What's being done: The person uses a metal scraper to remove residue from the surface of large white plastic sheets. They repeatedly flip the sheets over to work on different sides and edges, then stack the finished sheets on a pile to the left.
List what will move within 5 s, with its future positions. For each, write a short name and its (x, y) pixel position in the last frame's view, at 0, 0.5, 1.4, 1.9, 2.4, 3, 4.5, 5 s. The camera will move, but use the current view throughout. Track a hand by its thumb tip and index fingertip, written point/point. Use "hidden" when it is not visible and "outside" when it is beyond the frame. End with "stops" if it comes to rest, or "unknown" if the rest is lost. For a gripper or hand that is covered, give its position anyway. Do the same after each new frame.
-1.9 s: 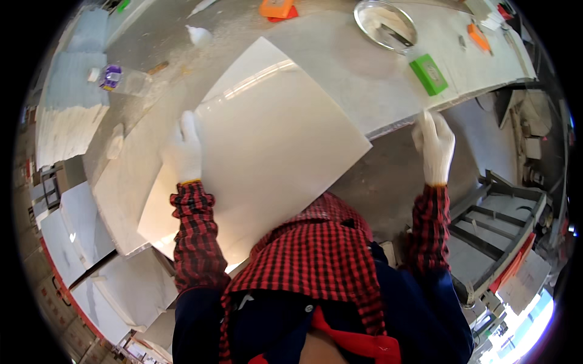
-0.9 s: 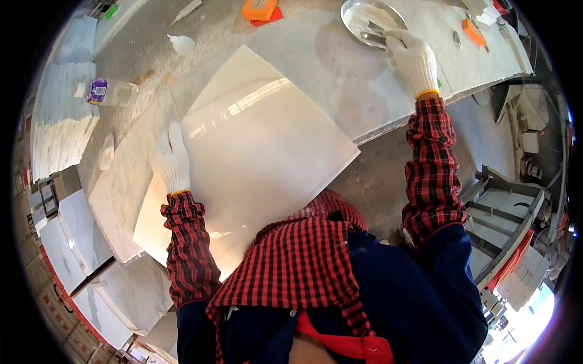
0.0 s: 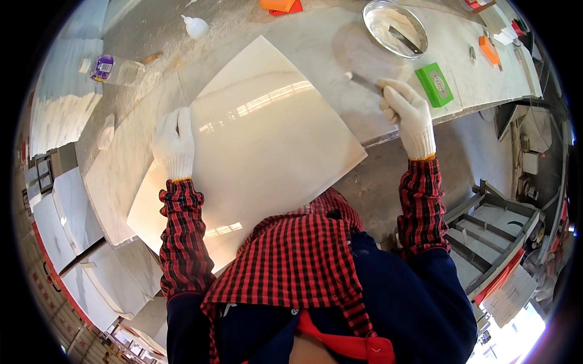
flat metal scraper blade: (368, 85) (349, 100) (359, 86) (413, 44) (358, 114) (337, 128) (382, 65) (381, 65)
small white squeeze bottle with nozzle: (196, 26) (196, 26) (196, 26) (196, 26) (196, 26) (196, 26) (202, 24) (231, 59)
left hand: (184, 112)/(182, 111) (188, 112)/(183, 107) (189, 111)/(182, 105) (191, 108)/(184, 105) (197, 102)/(190, 96) (199, 94)/(192, 84) (215, 34)/(193, 30) (237, 72)/(235, 63)
right hand: (390, 88)/(381, 84) (369, 102)/(361, 98) (381, 89)/(372, 85) (430, 60)/(426, 53) (379, 124)/(374, 113) (359, 141)/(359, 126) (390, 86)/(393, 75) (385, 85)/(391, 75)

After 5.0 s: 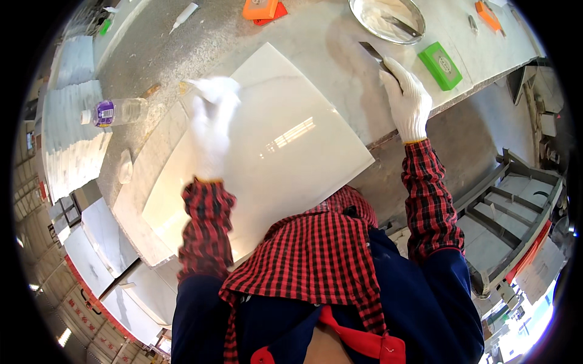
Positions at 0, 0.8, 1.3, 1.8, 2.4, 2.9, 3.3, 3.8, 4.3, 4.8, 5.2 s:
flat metal scraper blade: (374, 55) (372, 53) (372, 53) (373, 53) (372, 53) (395, 37) (385, 27) (378, 58) (344, 98) (363, 66) (363, 57)
small white squeeze bottle with nozzle: (219, 89) (315, 134) (316, 133) (309, 128) (178, 52) (178, 58) stops
left hand: (231, 95)/(227, 86) (307, 147)/(300, 144) (307, 145)/(301, 143) (295, 139)/(296, 137) (186, 56)/(176, 55) (224, 106)/(196, 91) (271, 128)/(244, 106) (273, 128)/(247, 105) (290, 134)/(268, 107) (324, 165)/(307, 127) (356, 156)/(342, 109)
right hand: (383, 74)/(388, 61) (380, 74)/(385, 61) (382, 74)/(386, 61) (382, 74)/(387, 61) (384, 73)/(388, 60) (407, 57)/(408, 48) (397, 39)/(397, 32) (396, 74)/(391, 64) (360, 110)/(357, 95) (380, 82)/(380, 68) (377, 72)/(379, 59)

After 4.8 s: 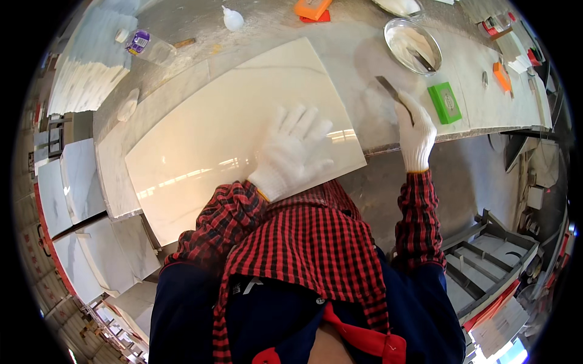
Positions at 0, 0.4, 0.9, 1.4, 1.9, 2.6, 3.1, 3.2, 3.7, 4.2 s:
flat metal scraper blade: (389, 88) (392, 81) (394, 80) (416, 98) (380, 94) (348, 135) (359, 96) (348, 95) (347, 98) (347, 103)
left hand: (328, 161)/(326, 122) (359, 163)/(361, 116) (346, 124)/(335, 83) (388, 128)/(376, 98) (380, 122)/(396, 125) (350, 130)/(344, 134) (326, 145)/(322, 130) (326, 134)/(322, 107) (335, 126)/(334, 91) (335, 127)/(338, 95)
right hand: (399, 106)/(402, 95) (399, 97)/(404, 87) (400, 98)/(405, 88) (424, 118)/(423, 104) (393, 119)/(389, 103) (367, 153)/(360, 141) (379, 102)/(376, 98) (369, 96)/(366, 92) (361, 100)/(353, 92) (362, 109)/(355, 99)

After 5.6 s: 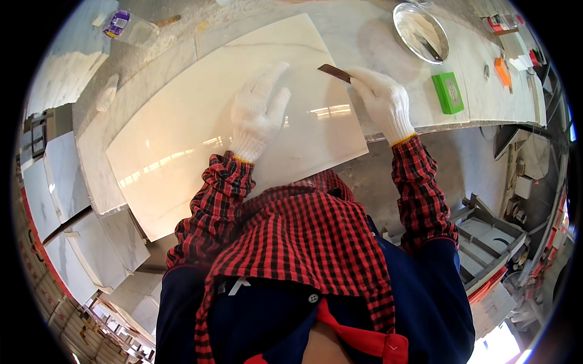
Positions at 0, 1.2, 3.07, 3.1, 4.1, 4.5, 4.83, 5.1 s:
large white marble-patterned slab: (239, 124) (239, 124) (239, 124) (239, 124) (239, 124) (239, 124) (217, 130) (229, 120)
flat metal scraper blade: (336, 73) (333, 88) (392, 102) (407, 95) (428, 49) (428, 49) hidden hidden
left hand: (285, 92)/(285, 67) (282, 90)/(285, 71) (308, 145)/(310, 121) (310, 129)/(309, 104) (266, 225)/(276, 212) (165, 212)/(169, 197) (139, 221)/(139, 207) (137, 234)/(137, 222)
right hand: (358, 83)/(353, 72) (354, 99)/(338, 80) (406, 108)/(397, 99) (418, 105)/(408, 96) (271, 187)/(284, 150) (296, 127)/(315, 95) (318, 103)/(352, 82) (347, 149)/(377, 135)

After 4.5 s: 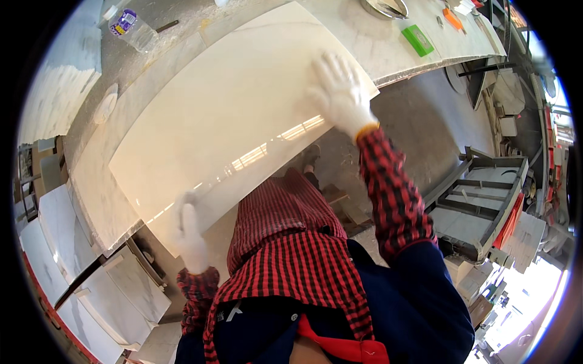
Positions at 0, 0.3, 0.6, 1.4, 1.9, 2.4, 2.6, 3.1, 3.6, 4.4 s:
large white marble-patterned slab: (237, 116) (225, 125) (230, 123) (227, 120) (233, 123) (234, 118) (232, 116) (234, 122) (241, 130) (254, 126)
left hand: (188, 208)/(190, 193) (156, 232)/(153, 219) (155, 255)/(153, 243) (157, 234)/(163, 221) (177, 238)/(162, 233) (163, 236)/(168, 226) (160, 237)/(169, 223) (161, 236)/(172, 224) (165, 235)/(179, 225) (168, 241)/(181, 230)
right hand: (309, 89)/(318, 60) (319, 70)/(341, 48) (356, 102)/(376, 85) (308, 130)/(299, 134) (307, 160)/(296, 163) (305, 157)/(294, 158) (313, 149)/(306, 151) (348, 98)/(385, 91) (332, 69)/(356, 45) (187, 184)/(171, 154)

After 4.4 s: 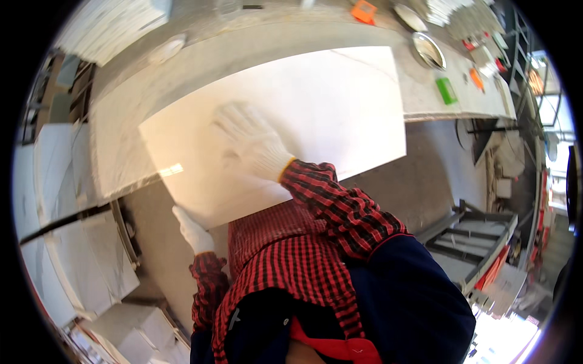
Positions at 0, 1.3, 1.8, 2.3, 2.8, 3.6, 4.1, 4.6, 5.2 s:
large white marble-patterned slab: (287, 129) (283, 127) (281, 128) (282, 128) (278, 129) (278, 134) (275, 137) (279, 125) (273, 125)
left hand: (174, 207)/(188, 202) (169, 204)/(180, 204) (167, 208)/(178, 207) (169, 205)/(175, 206) (167, 209)/(175, 207) (166, 206)/(174, 210) (170, 212)/(179, 215) (181, 203)/(197, 199) (170, 216)/(196, 199)
right hand: (230, 151)/(226, 116) (332, 127)/(356, 104) (313, 124)/(330, 94) (347, 111)/(368, 90) (367, 107)/(386, 92) (361, 155)/(373, 134) (344, 88)/(362, 66) (192, 124)/(189, 90) (213, 227)/(192, 206)

